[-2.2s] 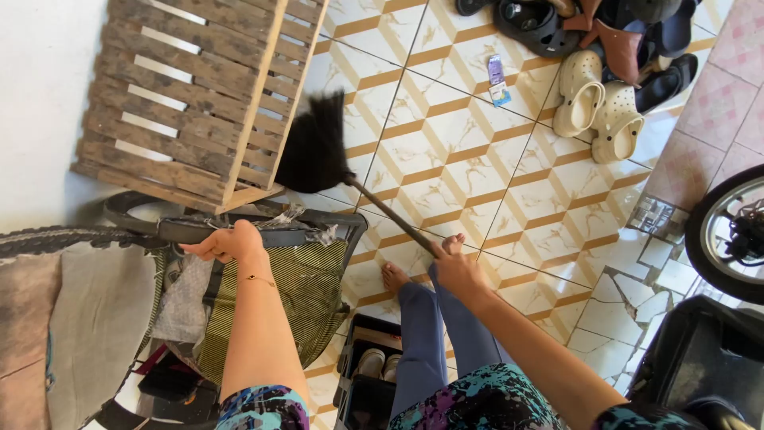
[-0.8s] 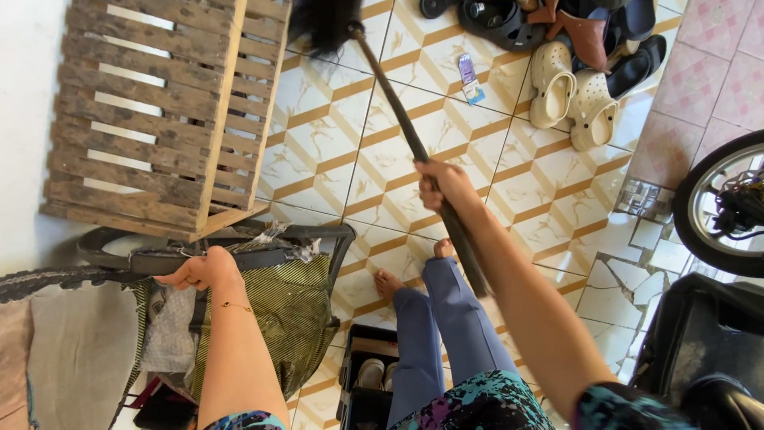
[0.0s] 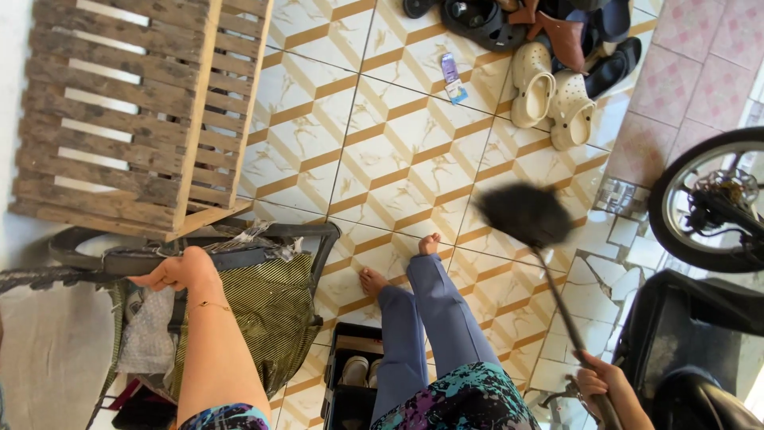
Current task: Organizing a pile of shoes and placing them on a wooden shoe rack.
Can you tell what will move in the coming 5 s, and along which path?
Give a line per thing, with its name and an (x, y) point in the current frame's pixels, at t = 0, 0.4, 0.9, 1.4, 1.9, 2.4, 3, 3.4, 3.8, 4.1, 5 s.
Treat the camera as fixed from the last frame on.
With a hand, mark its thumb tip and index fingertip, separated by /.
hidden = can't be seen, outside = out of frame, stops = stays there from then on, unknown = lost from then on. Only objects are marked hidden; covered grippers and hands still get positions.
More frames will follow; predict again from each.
black-bristled broom: (540, 257) (600, 240) (303, 188) (445, 216) (634, 291) (411, 145) (363, 169) (560, 246) (674, 264) (557, 191) (419, 180)
left hand: (193, 256)/(136, 278) (189, 252)/(133, 277) (181, 258)/(130, 285) (194, 247)/(139, 277) (174, 271)/(139, 293) (225, 255)/(192, 257) (439, 249)/(448, 264) (585, 336)/(571, 338) (509, 300)/(503, 294) (537, 280)/(531, 286) (461, 223)/(447, 200)
right hand: (588, 352)/(583, 356) (611, 371)/(623, 399) (405, 297)/(398, 287) (537, 332)/(537, 332) (633, 362)/(633, 371) (527, 288)/(514, 272) (446, 253)/(443, 275) (627, 366)/(618, 360) (694, 399)/(702, 385) (656, 379)/(648, 345) (566, 225)/(544, 244)

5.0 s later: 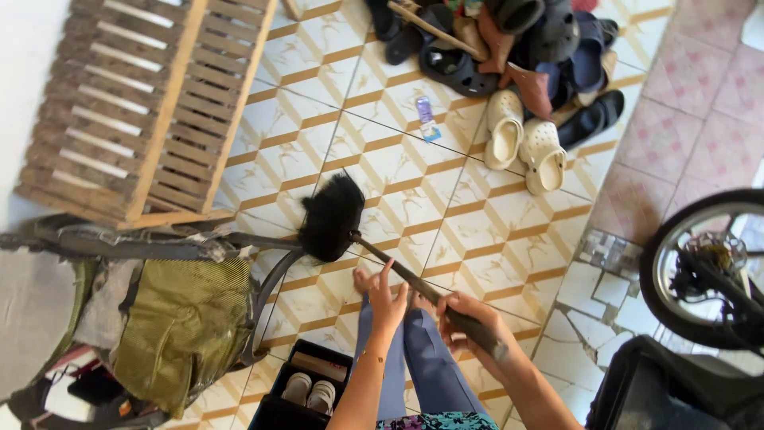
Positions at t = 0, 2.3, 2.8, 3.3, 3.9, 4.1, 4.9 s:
black-bristled broom: (357, 239) hidden outside stops
left hand: (405, 283)/(392, 260) (185, 63)/(158, 66) (183, 49)/(155, 52) (185, 32)/(154, 36) (217, 62)/(177, 54) (221, 77)/(180, 72) (215, 75)/(193, 75)

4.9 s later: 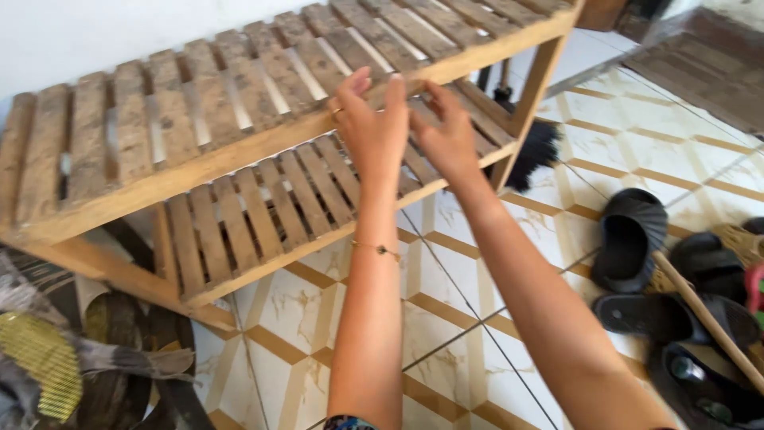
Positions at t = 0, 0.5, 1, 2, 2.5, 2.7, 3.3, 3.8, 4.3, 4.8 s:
black ribbed slip-on shoe: (628, 239) (628, 239) (628, 239) (628, 239) (628, 239) (628, 239) (628, 239) (628, 239) (616, 216) (608, 167)
left hand: (395, 79)/(364, 67) (302, 93)/(289, 155) (284, 82)/(303, 95) (277, 86)/(263, 126) (286, 79)/(270, 116) (297, 83)/(283, 126) (469, 125)/(489, 133) (473, 254)/(469, 236) (438, 279)/(431, 267) (441, 307)/(440, 305)
right hand: (410, 113)/(431, 80) (381, 117)/(423, 83) (403, 143)/(413, 76) (379, 190)/(407, 184) (378, 202)/(417, 183) (389, 206)/(422, 186) (512, 250)/(524, 253) (613, 301)/(617, 291) (614, 193)/(612, 201) (652, 167)/(632, 176)

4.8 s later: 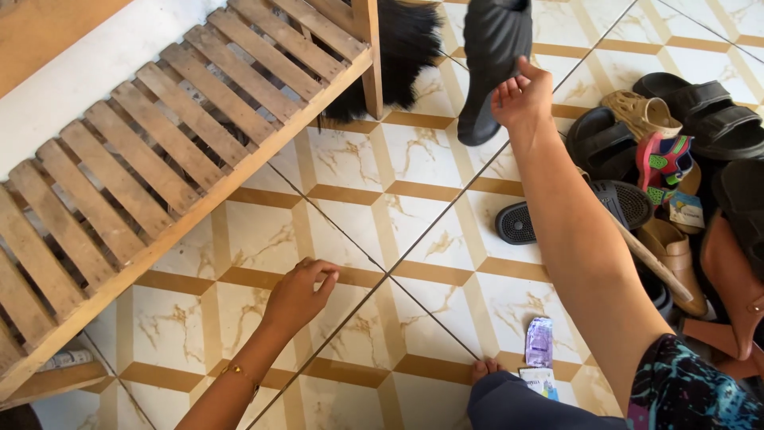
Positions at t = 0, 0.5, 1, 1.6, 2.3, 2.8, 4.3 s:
black ribbed slip-on shoe: (492, 66) (405, 210) (365, 236) (346, 240) (325, 93) (332, 68) (319, 39)
left hand: (334, 276)/(336, 273) (336, 273)/(340, 275) (332, 263)/(315, 258) (327, 246)/(318, 254) (258, 187)/(223, 154) (210, 214)/(167, 190) (222, 215)/(176, 177)
right hand: (527, 56)/(512, 71) (404, 179)/(414, 182) (371, 180)/(373, 187) (404, 267)/(375, 201) (362, 181)/(396, 106) (337, 126)/(392, 67) (365, 101)/(339, 70)

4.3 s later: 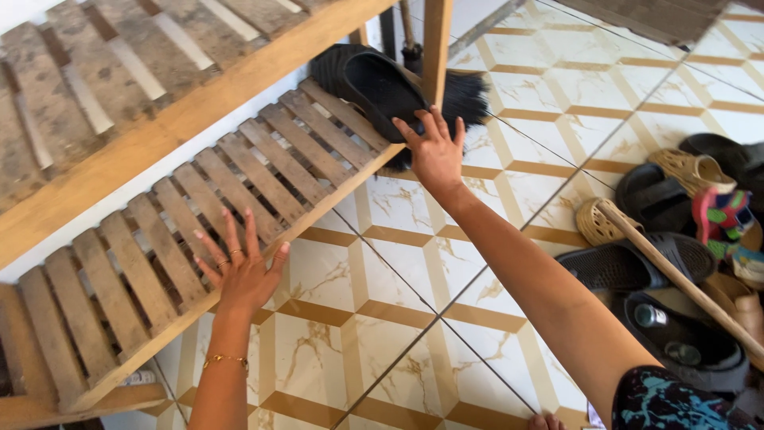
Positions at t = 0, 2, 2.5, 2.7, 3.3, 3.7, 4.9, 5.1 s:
black ribbed slip-on shoe: (372, 91) (396, 105) stops
black two-strap sandal: hidden outside (646, 189) (589, 177) stops
black slide with textured footbed: (635, 263) (635, 263) (635, 263) (635, 263) (635, 263) (635, 263) (533, 250) (519, 259)
short wooden stick: (685, 279) (685, 279) (685, 279) (685, 279) (685, 279) (685, 279) (626, 226) (591, 258)
right hand: (415, 144)/(394, 118) outside unknown

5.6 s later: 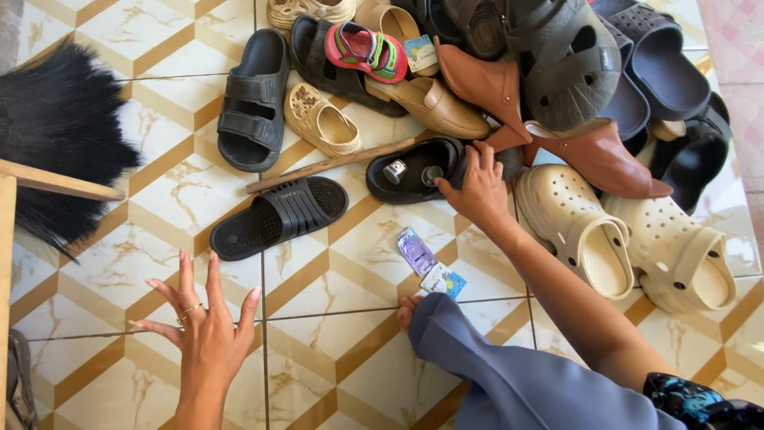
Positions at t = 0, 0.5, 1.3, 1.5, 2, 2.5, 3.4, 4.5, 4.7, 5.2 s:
large dark gray clog: (563, 60) (563, 60) (563, 60) (563, 60) (563, 60) (563, 60) (450, 0) (405, 16) stops
navy perforated slide: (624, 96) (624, 96) (624, 96) (624, 96) (624, 96) (578, 94) (556, 91) (388, 224) (414, 243) (414, 243)
left hand: (256, 296)/(214, 257) (261, 313)/(214, 273) (263, 320)/(234, 279) (280, 301)/(253, 259) (291, 290)/(268, 248) (295, 282)/(264, 240) (301, 284)/(269, 237) (323, 284)/(296, 241) (324, 283)/(299, 238) (326, 286)/(305, 241)
right hand: (439, 183)/(471, 146) (504, 267)/(510, 266) (497, 289)/(488, 265) (502, 295)/(493, 273) (495, 247)/(495, 230) (565, 107)/(611, 90) (536, 79)/(558, 53) (415, 190)/(411, 156) (427, 137)/(421, 124) (481, 100)/(474, 92)

